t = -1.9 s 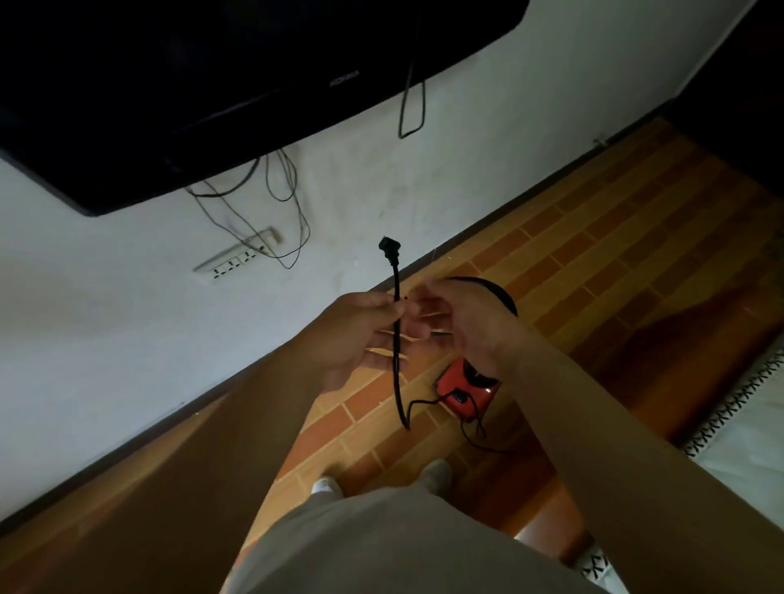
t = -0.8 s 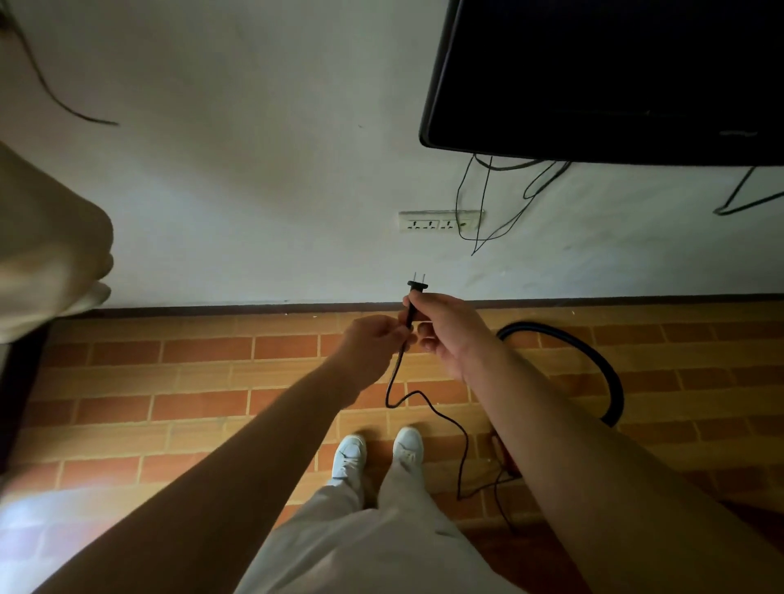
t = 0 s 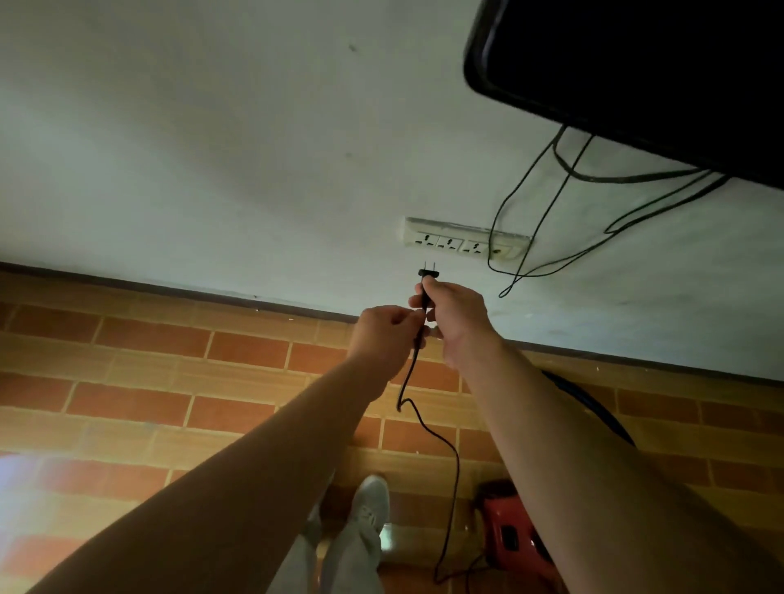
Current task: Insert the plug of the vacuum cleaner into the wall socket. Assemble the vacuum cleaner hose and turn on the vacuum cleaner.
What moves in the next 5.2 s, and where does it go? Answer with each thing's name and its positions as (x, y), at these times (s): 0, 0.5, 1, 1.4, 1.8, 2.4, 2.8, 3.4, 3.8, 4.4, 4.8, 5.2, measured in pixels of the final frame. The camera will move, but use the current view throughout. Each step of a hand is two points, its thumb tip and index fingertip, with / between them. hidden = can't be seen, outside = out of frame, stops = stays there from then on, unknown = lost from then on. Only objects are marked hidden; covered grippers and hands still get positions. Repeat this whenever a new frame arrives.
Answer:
black power plug with cord: (428, 277) (422, 259) (425, 254) (422, 252) (423, 247) (426, 251) (426, 251) (426, 251) (426, 251) hidden hidden hidden
left hand: (418, 313)/(430, 330) (415, 286)/(420, 299) (417, 284)/(423, 298) (413, 284)/(418, 294) (414, 280)/(421, 289) (404, 310)/(399, 295) (456, 454)/(456, 422) outside outside outside outside outside
right hand: (427, 282)/(412, 293) (424, 262)/(410, 273) (424, 257)/(411, 269) (421, 255)/(409, 266) (424, 251)/(413, 256) (453, 282)/(445, 294) (554, 431)/(534, 440) outside outside outside outside outside

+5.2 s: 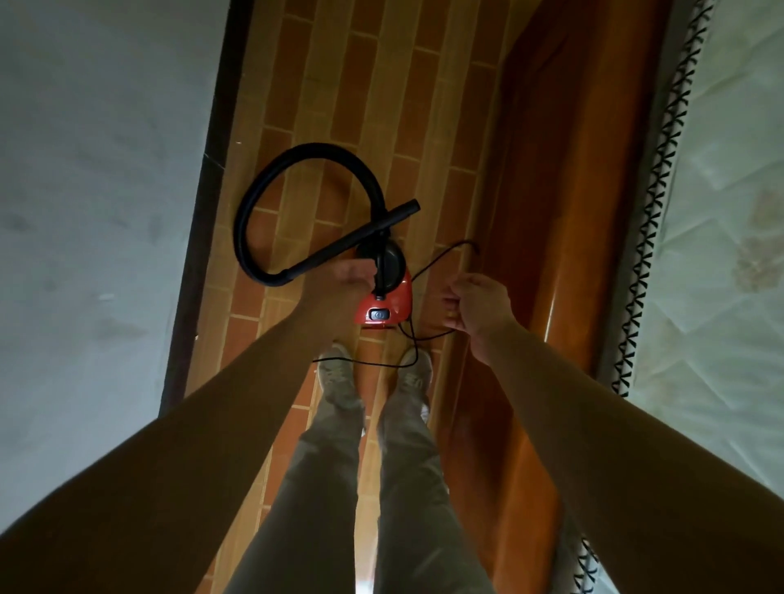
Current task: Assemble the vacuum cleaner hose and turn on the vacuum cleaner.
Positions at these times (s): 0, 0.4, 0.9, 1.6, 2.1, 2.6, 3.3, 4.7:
black vacuum hose with wand: (352, 240) (352, 240) (352, 240) (352, 240) (352, 240) (352, 240) (352, 240) (301, 196)
left hand: (368, 286)/(376, 270) (378, 272)/(383, 262) (381, 268)/(376, 252) (367, 263)/(373, 244) (368, 262)/(370, 245) (384, 310)/(388, 300) (361, 260)/(367, 247) (303, 213)/(302, 195)
right hand: (459, 290)/(444, 289) (435, 277)/(431, 275) (393, 282)/(394, 273) (381, 272)/(381, 271) (411, 283)/(408, 279) (412, 315)/(411, 310) (390, 266)/(392, 263) (378, 213)/(378, 204)

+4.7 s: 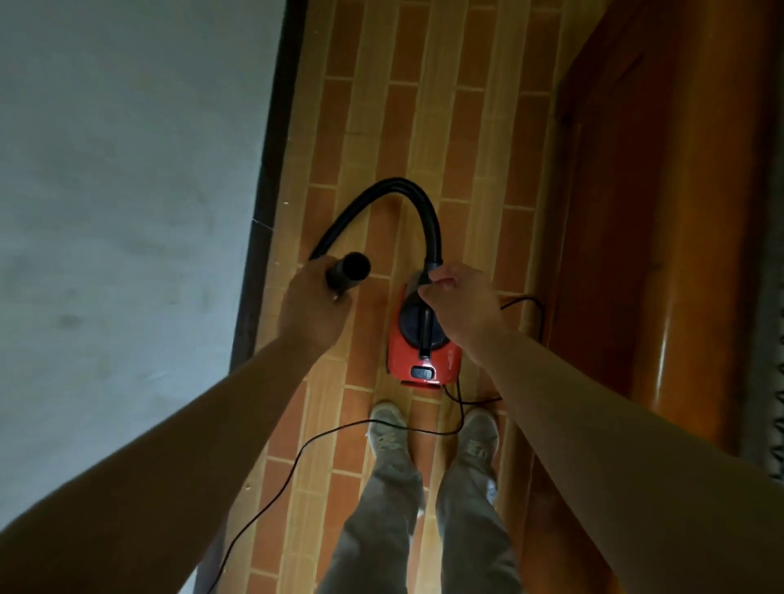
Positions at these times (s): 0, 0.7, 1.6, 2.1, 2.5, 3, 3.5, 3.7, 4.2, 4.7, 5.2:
black vacuum hose with wand: (341, 276) hidden hidden hidden hidden outside outside outside outside (209, 557) (280, 438)
right hand: (426, 289)/(426, 279) outside unknown

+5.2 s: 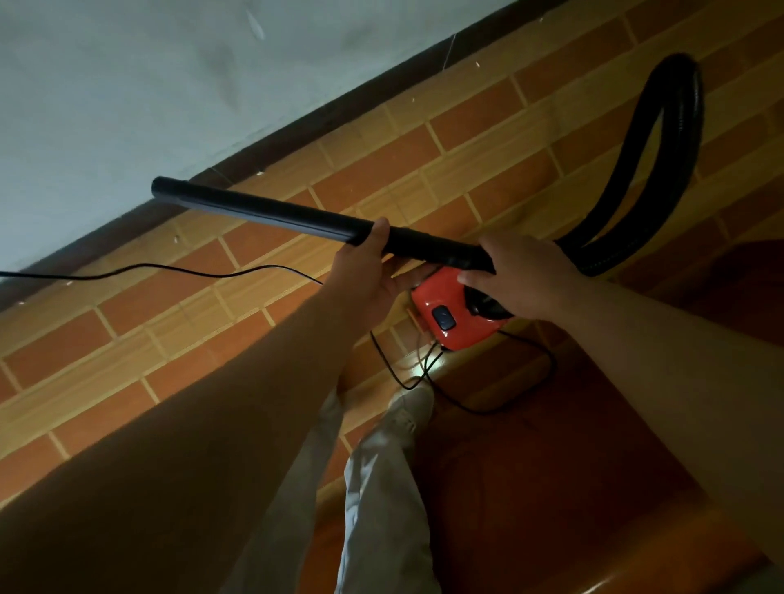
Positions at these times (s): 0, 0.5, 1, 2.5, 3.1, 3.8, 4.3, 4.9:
black vacuum hose with wand: (333, 227) (377, 219) (385, 222) (386, 235) (388, 235) (380, 239) stops
left hand: (392, 228)/(401, 234) (430, 229)/(432, 236) (426, 230)/(425, 233) (424, 243)/(420, 245) (425, 241)/(423, 243) (417, 244)/(414, 247) (409, 243)/(406, 247) (410, 240)/(406, 244)
right hand: (457, 274)/(477, 265) (482, 278)/(499, 266) (489, 289)/(508, 264) (453, 322)/(501, 313) (466, 345)/(486, 307) (457, 308)/(470, 290) (452, 304)/(463, 294) (454, 306)/(469, 294)

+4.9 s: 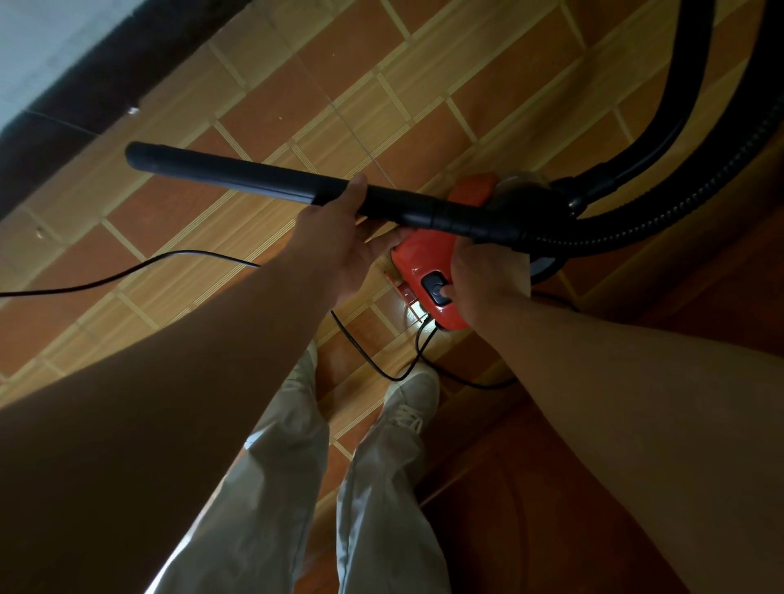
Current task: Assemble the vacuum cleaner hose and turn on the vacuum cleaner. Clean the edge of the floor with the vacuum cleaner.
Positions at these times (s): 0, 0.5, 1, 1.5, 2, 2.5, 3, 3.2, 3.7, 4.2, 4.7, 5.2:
black vacuum hose with wand: (318, 190) (266, 184) (171, 265) outside outside outside outside outside outside outside outside outside
left hand: (374, 187)/(370, 194) (340, 183)/(340, 186) (306, 247)/(307, 252) outside unknown
right hand: (457, 276)/(476, 254) (402, 316)/(415, 289) (434, 307)/(462, 285) outside outside outside outside outside outside outside outside outside

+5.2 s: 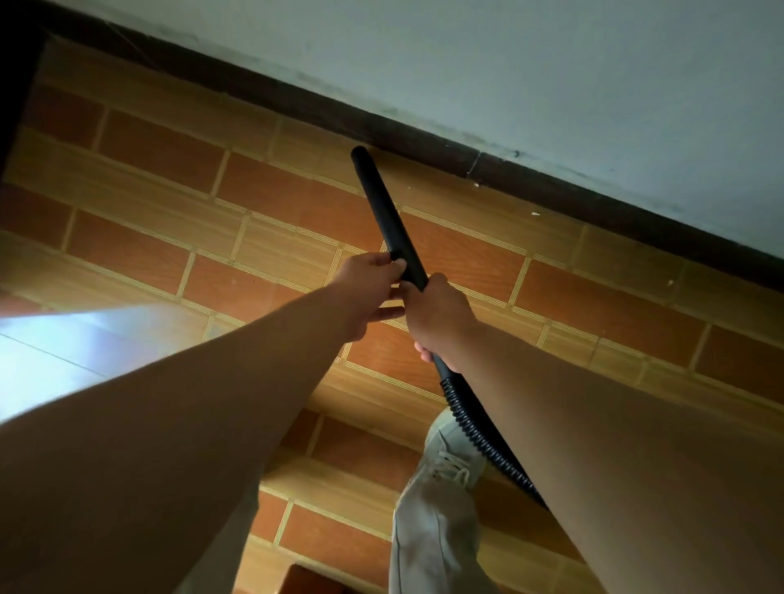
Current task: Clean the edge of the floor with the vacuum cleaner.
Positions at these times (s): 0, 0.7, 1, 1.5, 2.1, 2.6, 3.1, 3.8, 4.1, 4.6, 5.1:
black vacuum hose with wand: (402, 251) (357, 250) (323, 243) (254, 223) (235, 221) (209, 196) (305, 253) (368, 273) (317, 262) (223, 209) (153, 166)
left hand: (403, 266)/(399, 259) (364, 259)/(359, 240) (330, 249)/(322, 229) (262, 229)/(253, 207) (252, 230)/(243, 205) (222, 204)/(210, 183) (314, 262)/(309, 232) (372, 282)/(371, 254) (322, 272)/(323, 248) (240, 217)/(236, 200) (169, 173)/(163, 157)
right hand: (406, 280)/(414, 292) (360, 284)/(370, 298) (321, 275)/(328, 293) (248, 254)/(256, 277) (231, 257)/(213, 278) (206, 223)/(203, 249) (289, 286)/(282, 305) (345, 304)/(337, 321) (298, 295)/(293, 314) (217, 242)/(209, 265) (150, 195)/(150, 222)

